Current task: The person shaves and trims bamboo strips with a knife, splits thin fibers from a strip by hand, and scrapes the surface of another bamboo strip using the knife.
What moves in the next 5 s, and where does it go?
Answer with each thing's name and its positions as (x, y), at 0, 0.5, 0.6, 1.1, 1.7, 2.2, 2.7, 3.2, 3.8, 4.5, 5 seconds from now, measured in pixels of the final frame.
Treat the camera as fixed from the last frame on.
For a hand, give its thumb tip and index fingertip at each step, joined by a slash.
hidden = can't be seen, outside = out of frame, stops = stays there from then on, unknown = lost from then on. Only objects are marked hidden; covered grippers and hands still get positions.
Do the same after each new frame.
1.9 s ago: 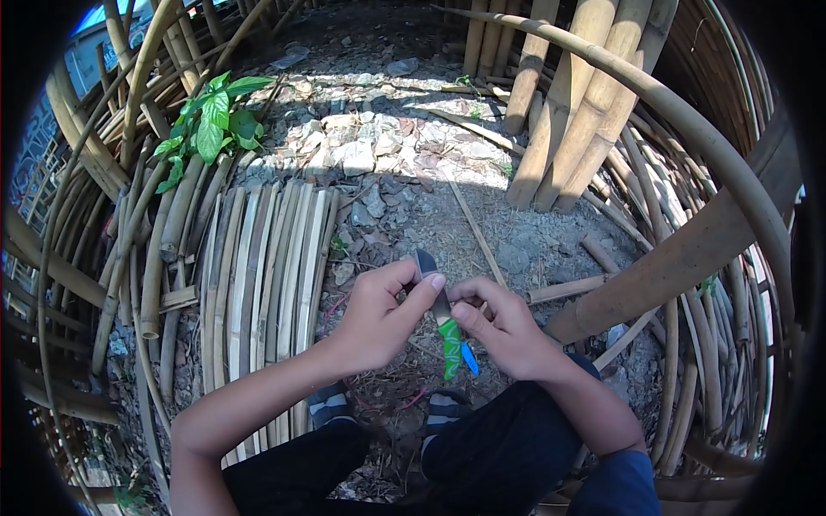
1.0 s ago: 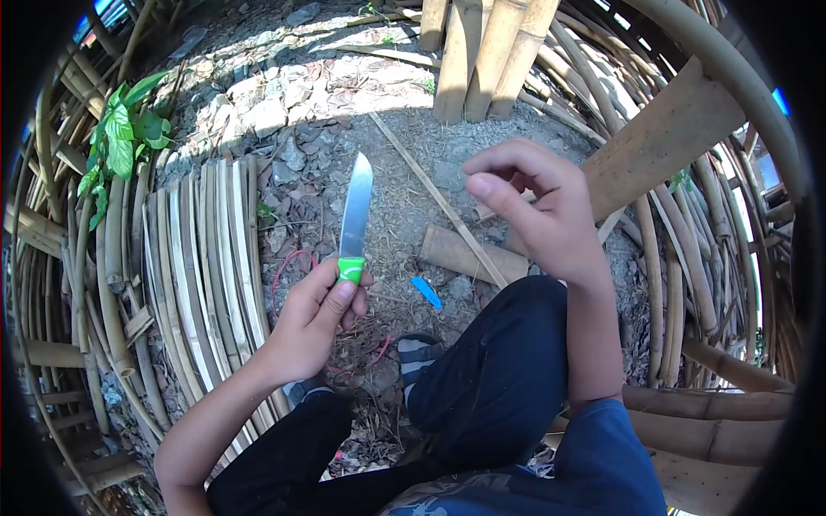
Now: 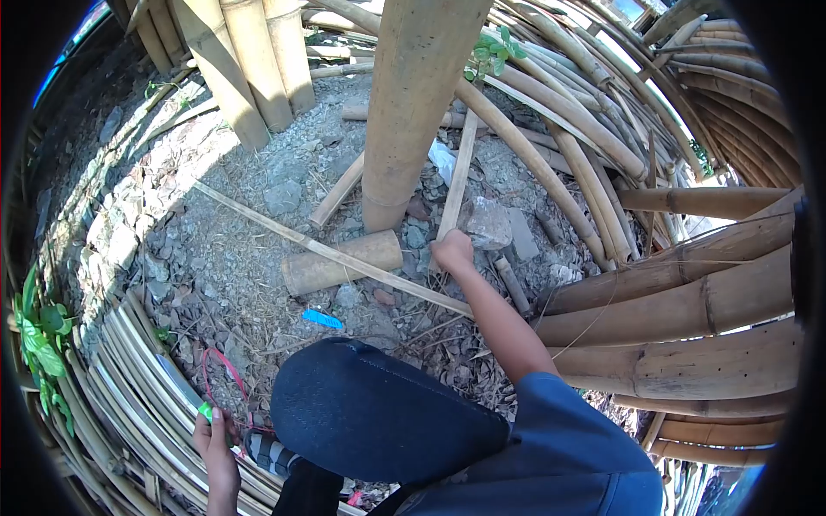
green-handled knife: (201, 408) (210, 416) (212, 418) (232, 404) (264, 314) (277, 291) (289, 264) (290, 264) (292, 262) stops
short gray bamboo tube: (512, 286) (512, 286) (513, 282) (511, 264) (276, 281) (258, 260) (242, 260) (271, 225) (267, 235) (262, 234) (246, 227)
left hand: (213, 407)/(226, 416) (221, 416)/(233, 424) (223, 417)/(234, 425) (244, 404)/(249, 406) (277, 314)/(273, 307) (285, 292)/(277, 284) (293, 267)/(286, 260) (293, 268)/(286, 260) (294, 268)/(287, 259) stops
right hand: (428, 241)/(445, 247) (513, 268)/(522, 268) (512, 291)/(520, 287) (516, 280)/(531, 278) (310, 300)/(315, 275) (293, 279)/(294, 251) (285, 278)/(281, 246) (308, 256)/(312, 243) (306, 253)/(308, 243) (305, 260)/(308, 235) (298, 242)/(303, 229)

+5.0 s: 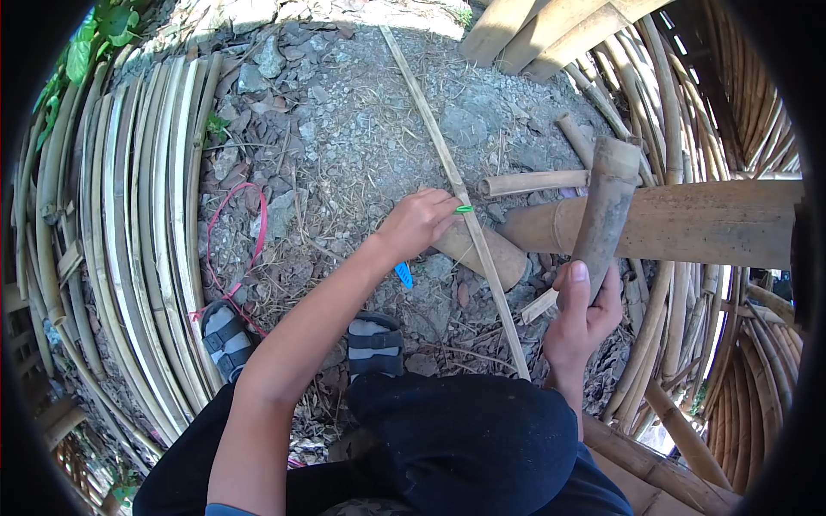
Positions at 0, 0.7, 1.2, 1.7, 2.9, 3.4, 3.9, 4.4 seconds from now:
green-handled knife: (461, 210) (462, 209) (461, 209) (460, 210) (446, 217) (427, 121) (586, 385) hidden
short gray bamboo tube: (601, 219) (528, 217) (522, 223) (549, 226) (626, 271) (447, 326) hidden hidden
left hand: (454, 223)/(458, 209) (456, 218)/(460, 204) (456, 220)/(459, 206) (456, 220)/(458, 207) (448, 227)/(448, 214) (451, 137)/(460, 155) (550, 481)/(534, 426) outside
right hand: (575, 262)/(574, 245) (526, 257)/(518, 252) (515, 259)/(505, 259) (558, 255)/(542, 257) (595, 273)/(552, 283) (450, 341)/(457, 336) (574, 380)/(547, 327) unknown

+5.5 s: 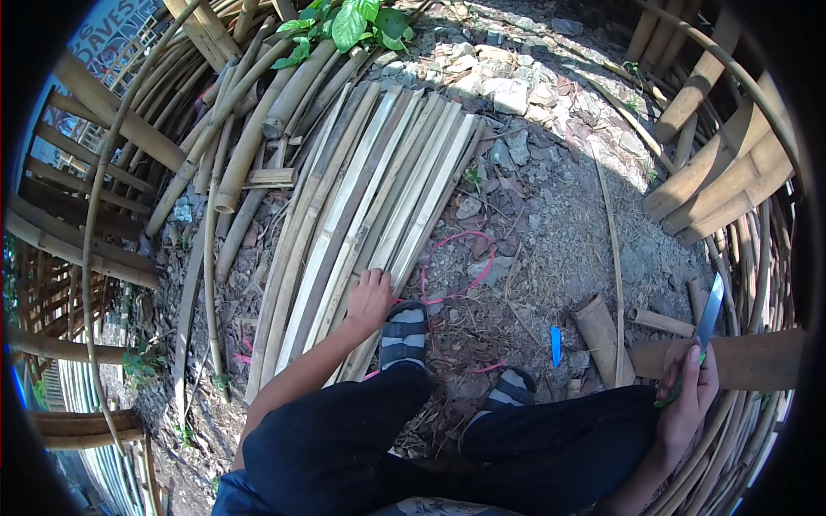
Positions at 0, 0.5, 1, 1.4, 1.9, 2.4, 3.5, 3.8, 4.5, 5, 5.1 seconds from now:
green-handled knife: (698, 346) (698, 350) (694, 350) (695, 350) (691, 349) (689, 350) (698, 351) (700, 352) (680, 210) (669, 196) (661, 195)
long flat pale bamboo strip: (398, 248) (408, 243) (415, 244) (418, 232) (402, 208) (401, 211) (349, 47) (405, 28) (599, 7) (650, 133) (646, 145)
left hand: (391, 288)/(383, 278) (413, 258)/(409, 245) (419, 248)/(410, 243) (424, 229)/(425, 240) (403, 201)/(395, 219) (389, 187)/(414, 213) unknown
right hand: (699, 346)/(684, 344) (696, 348)/(678, 361) (691, 349)/(673, 358) (691, 352)/(676, 352) (688, 352)/(674, 352) (686, 352)/(672, 352) (696, 354)/(679, 357) (695, 349)/(680, 352) (642, 218)/(632, 190) (629, 186)/(627, 195) (625, 183)/(623, 194)

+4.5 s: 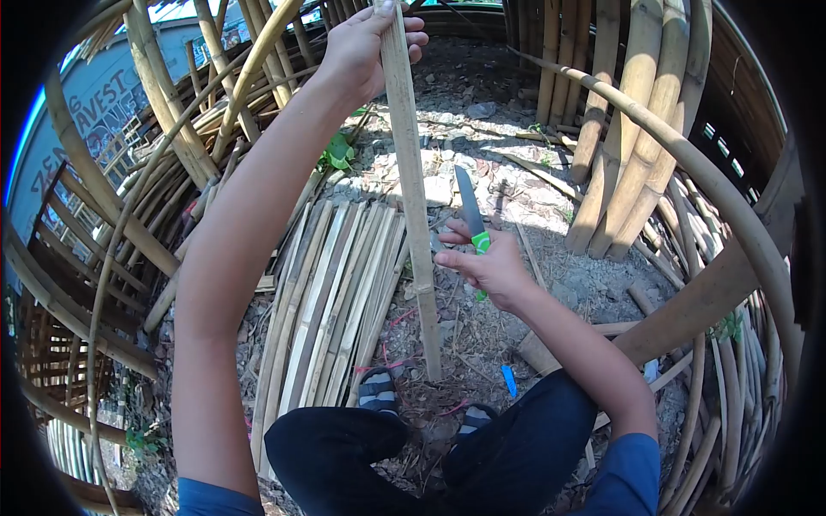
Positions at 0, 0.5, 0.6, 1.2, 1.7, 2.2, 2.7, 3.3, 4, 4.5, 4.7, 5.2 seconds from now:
green-handled knife: (478, 233) (492, 229) (494, 230) (496, 229) (509, 228) (497, 230) (498, 234) (493, 233) (437, 284) (460, 258) (500, 227) (480, 251)
long flat pale bamboo strip: (408, 148) (466, 199) (473, 205) (474, 206) (490, 217) (483, 219) (488, 207) (475, 224) (450, 225) (461, 201) (463, 204) (469, 205)
left hand: (387, 3)/(407, 9) (416, 219)/(426, 227) (436, 274)/(442, 275) (446, 292)/(445, 289) (421, 270)/(418, 261) (473, 321)/(454, 321) (462, 318)/(464, 309) (440, 317)/(433, 326) (372, 321)/(354, 335) (372, 316)/(348, 334) (369, 318)/(346, 338) (358, 324)/(336, 342)
right hand: (442, 247)/(447, 236) (458, 234)/(463, 240) (463, 233)/(468, 240) (464, 233)/(469, 240) (481, 231)/(486, 240) (476, 229)/(484, 246) (478, 233)/(485, 247) (472, 234)/(480, 250) (430, 286)/(453, 291) (450, 262)/(474, 269) (492, 227)/(510, 244) (473, 253)/(493, 259)

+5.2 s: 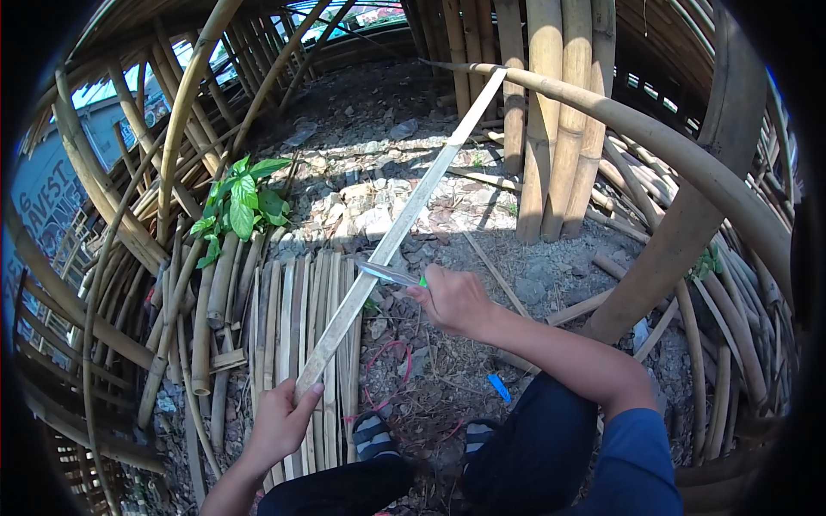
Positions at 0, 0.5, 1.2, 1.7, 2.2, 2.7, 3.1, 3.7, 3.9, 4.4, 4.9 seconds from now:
green-handled knife: (418, 281) (440, 237) (454, 279) (439, 365) (423, 365) (389, 346) (413, 357) (410, 385) (432, 359) (411, 384) (429, 361)
long flat pale bamboo strip: (394, 239) (384, 281) (360, 311) (374, 399) (345, 388) (307, 380) (346, 362) (388, 379) (389, 379) (376, 373) (371, 376)
left hand: (318, 387)/(304, 407) (293, 444)/(275, 461) (267, 472)/(255, 488) (279, 486)/(258, 491) (259, 446)/(235, 423) (282, 455)/(266, 430) (236, 421)/(262, 398) (313, 479)/(317, 453) (319, 484)/(319, 458) (278, 457)/(290, 438) (271, 452)/(288, 437)
right hand: (410, 286)/(434, 285) (435, 244)/(455, 248) (455, 280)/(469, 284) (438, 369)/(448, 371) (414, 371)/(423, 358) (398, 345)/(387, 327) (403, 366)/(411, 352) (408, 391)/(420, 390) (426, 366)/(437, 373) (407, 388)/(419, 386) (428, 363)/(436, 368)

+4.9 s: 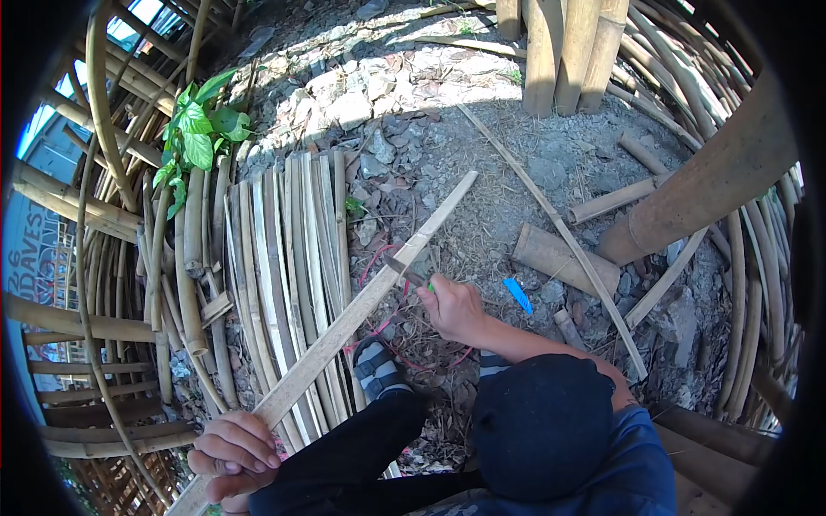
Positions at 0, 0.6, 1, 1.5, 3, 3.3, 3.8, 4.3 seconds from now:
green-handled knife: (425, 284) (400, 277) (405, 272) (410, 285) (422, 256) (427, 248) (443, 229) (457, 218)
long flat pale bamboo strip: (327, 348) (323, 322) (321, 320) (307, 334) (297, 338) (302, 332) (296, 329) (300, 324)
left hand: (210, 502)/(231, 466) (165, 463)/(202, 450) (160, 455)/(201, 449) (130, 446)/(168, 465) (135, 438)/(171, 458) (138, 431)/(170, 456) (135, 424)/(166, 446) (134, 422)/(164, 447)
right hand: (422, 289)/(435, 292) (402, 279)/(416, 287) (407, 279)/(422, 286) (405, 290)/(419, 290) (424, 260)/(432, 273) (427, 252)/(437, 265) (443, 231)/(450, 249) (459, 214)/(463, 236)

